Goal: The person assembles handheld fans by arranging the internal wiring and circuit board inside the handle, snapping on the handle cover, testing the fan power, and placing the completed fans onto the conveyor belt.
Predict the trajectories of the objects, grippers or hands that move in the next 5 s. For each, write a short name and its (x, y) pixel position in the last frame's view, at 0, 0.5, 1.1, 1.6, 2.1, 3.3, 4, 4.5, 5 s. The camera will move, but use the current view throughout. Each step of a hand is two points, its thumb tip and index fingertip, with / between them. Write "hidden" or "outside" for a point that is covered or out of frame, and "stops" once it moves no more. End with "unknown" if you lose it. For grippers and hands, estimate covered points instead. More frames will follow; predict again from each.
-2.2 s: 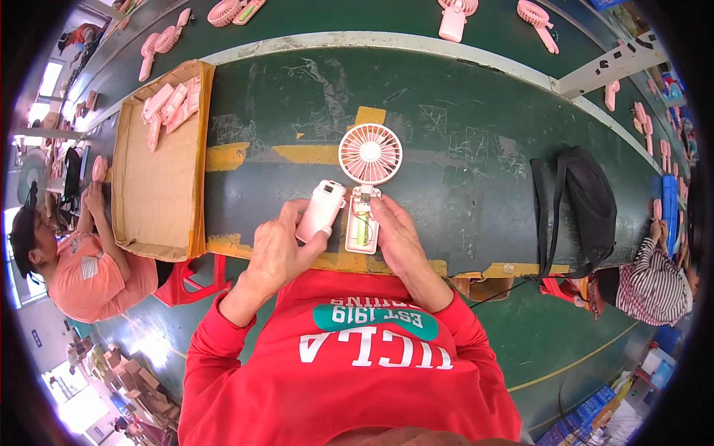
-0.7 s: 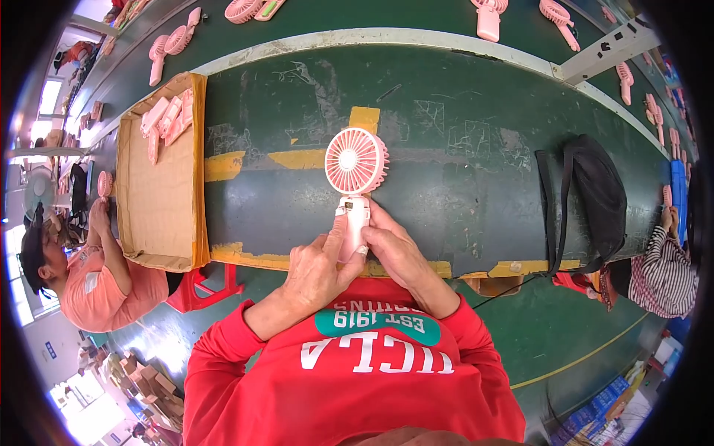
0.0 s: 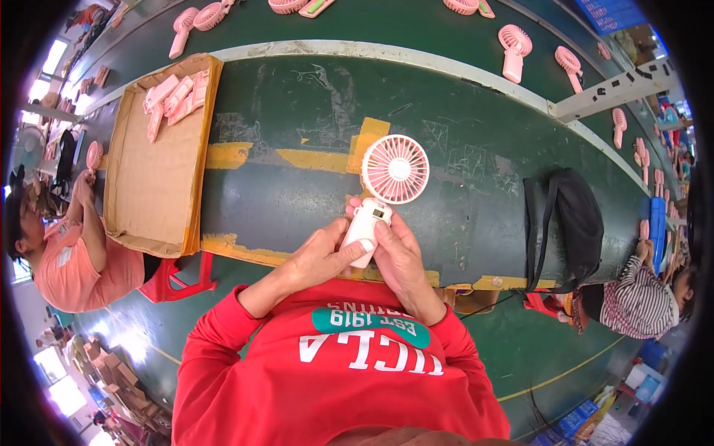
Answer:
pink handheld fan: (385, 194) (409, 210) (389, 194) (389, 90) (434, 25) (483, 35) stops
pink handle cover: (365, 232) (381, 247) (370, 233) (354, 109) (425, 37) (467, 44) stops
pink handheld fan: (298, 6) (298, 6) (298, 6) (298, 6) (298, 6) (373, 33) (334, 177) (360, 210) (358, 212)
left hand: (364, 244)/(357, 239) (375, 269)/(364, 236) (370, 246)/(371, 239) (349, 126)/(350, 115) (430, 51)/(433, 34) (368, 12)/outside (306, 152)/(315, 122) (349, 183)/(341, 150) (347, 185)/(340, 160)
right hand: (380, 222)/(368, 198) (386, 241)/(381, 213) (376, 221)/(370, 200) (365, 183)/(359, 176) (363, 188)/(356, 181) (417, 151)/(451, 119) (383, 225)/(368, 224) (364, 248)/(355, 232) (359, 245)/(354, 232)

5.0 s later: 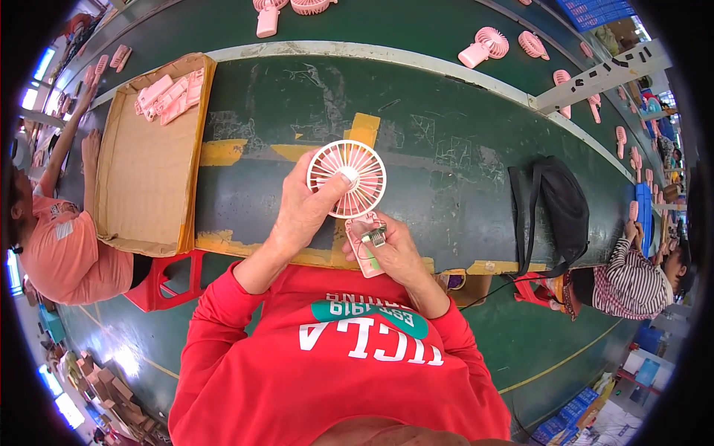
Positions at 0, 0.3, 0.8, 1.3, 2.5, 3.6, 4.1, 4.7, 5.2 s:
pink handheld fan: (354, 202) (365, 190) (358, 185) stops
left hand: (344, 174)/(335, 153) (350, 200)/(345, 178) (356, 208)/(359, 197) (346, 209)/(350, 201) (343, 205)/(343, 200) (346, 221)/(361, 203) (346, 224)/(362, 207) (349, 226)/(360, 209) (349, 220)/(366, 207)
right hand: (355, 234)/(349, 223) (360, 217)/(355, 209) (360, 207)/(351, 205) (367, 203)/(354, 204) (375, 197)/(355, 198) (361, 218)/(352, 202) stops

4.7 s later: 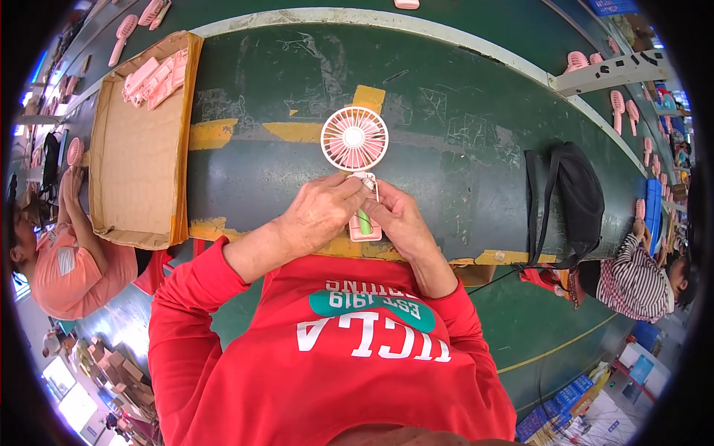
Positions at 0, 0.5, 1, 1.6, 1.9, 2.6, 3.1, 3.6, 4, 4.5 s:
pink handheld fan: (358, 165) (360, 164) (361, 164) (368, 168) (368, 167) (379, 167) (370, 162) (368, 165) (365, 163) (360, 164)
pink handle cover: hidden hidden hidden hidden hidden (183, 77) (207, 76) (307, 189) (304, 190) (342, 202)
left hand: (350, 210)/(362, 192) (350, 205)/(369, 190) (334, 190)/(345, 171) (350, 210)/(351, 198) (351, 219)/(351, 203) (186, 70)/(180, 71) (189, 91)/(193, 84) (294, 211)/(282, 177) (291, 215)/(278, 191) (342, 232)/(324, 188)
right hand: (363, 200)/(354, 182) (363, 201)/(354, 183) (370, 179)/(355, 182) (372, 184)/(358, 184) (372, 182)/(357, 182) (384, 180)/(371, 178) (375, 177)/(361, 175) (374, 179)/(359, 177) (373, 182)/(357, 177) (373, 203)/(355, 173)

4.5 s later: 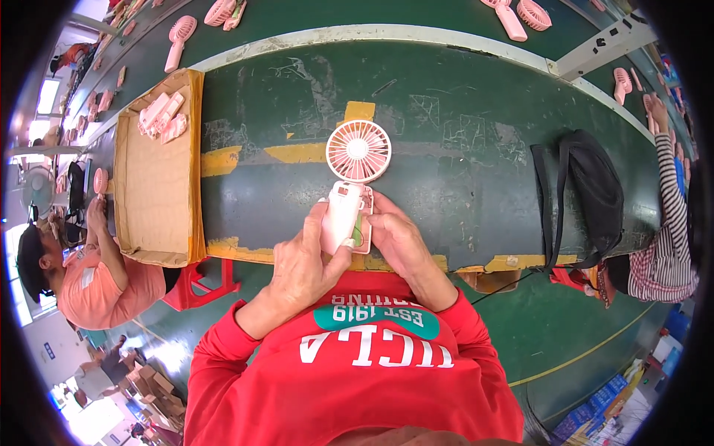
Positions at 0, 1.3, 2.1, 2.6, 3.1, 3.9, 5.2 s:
pink handheld fan: (357, 178) (354, 181) (361, 195) (367, 197) (378, 194) (383, 177) outside
pink handle cover: (340, 217) (350, 220) (342, 235) (344, 236) (351, 230) (357, 219) outside
left hand: (342, 247)/(321, 206) (353, 254)/(335, 206) (369, 254)/(362, 224) (370, 250)/(360, 223) (371, 249)/(358, 229) (367, 229)/(366, 232) outside
right hand: (371, 216)/(354, 188) (356, 220)/(350, 191) (371, 226)/(365, 197) (371, 223)/(368, 197) (386, 218)/(383, 188) (382, 201)/(378, 174) (373, 186)/(366, 175)

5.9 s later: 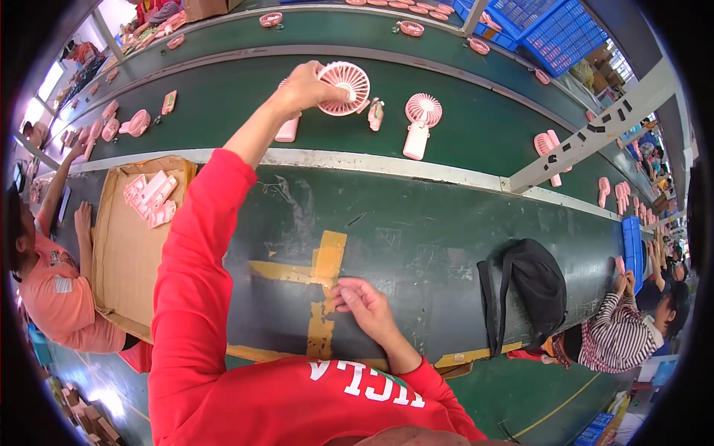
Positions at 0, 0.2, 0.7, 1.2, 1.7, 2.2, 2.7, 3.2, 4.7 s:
pink handheld fan: (350, 96) (327, 151) (310, 286) (322, 324) (321, 319) (330, 303) stops
left hand: (345, 97)/(331, 82) (330, 118)/(322, 98) (297, 250)/(302, 229) (307, 308)/(309, 286) (312, 295)/(311, 277) (340, 345)/(334, 324) (318, 319)/(319, 316) (315, 319)/(314, 315) (319, 330)/(331, 315)
right hand: (345, 294)/(339, 283) (376, 283)/(378, 265) (322, 338)/(316, 326) (336, 324)/(327, 327) (324, 335)/(318, 330) (330, 325)/(329, 311) (339, 307)/(328, 309) (349, 302)/(330, 305) (333, 327)/(327, 311)

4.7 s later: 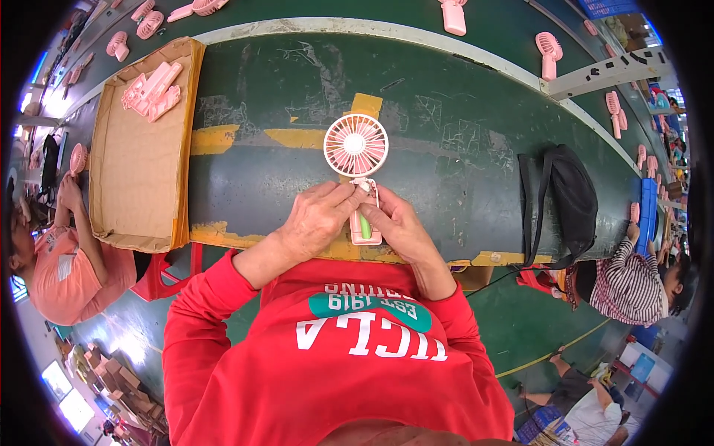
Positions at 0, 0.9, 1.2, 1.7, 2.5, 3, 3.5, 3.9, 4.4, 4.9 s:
pink handle cover: hidden hidden hidden hidden (172, 95) (311, 187) (333, 203) (352, 207) stops
left hand: (347, 209)/(362, 189) (355, 211)/(368, 196) (346, 202)/(353, 179) (331, 206)/(336, 188) (166, 101)/(167, 85) (303, 212)/(292, 176) (334, 225)/(314, 188) (352, 230)/(335, 182) (354, 233)/(335, 186) (354, 236)/(335, 189)
right hand: (364, 206)/(355, 188) (368, 198)/(357, 186) (370, 186)/(357, 187) (368, 181)/(355, 178) (370, 181)/(356, 179) (370, 183)/(354, 182) (370, 186)/(354, 178) (366, 190)/(352, 178) (366, 197)/(352, 179) (364, 215)/(346, 180)

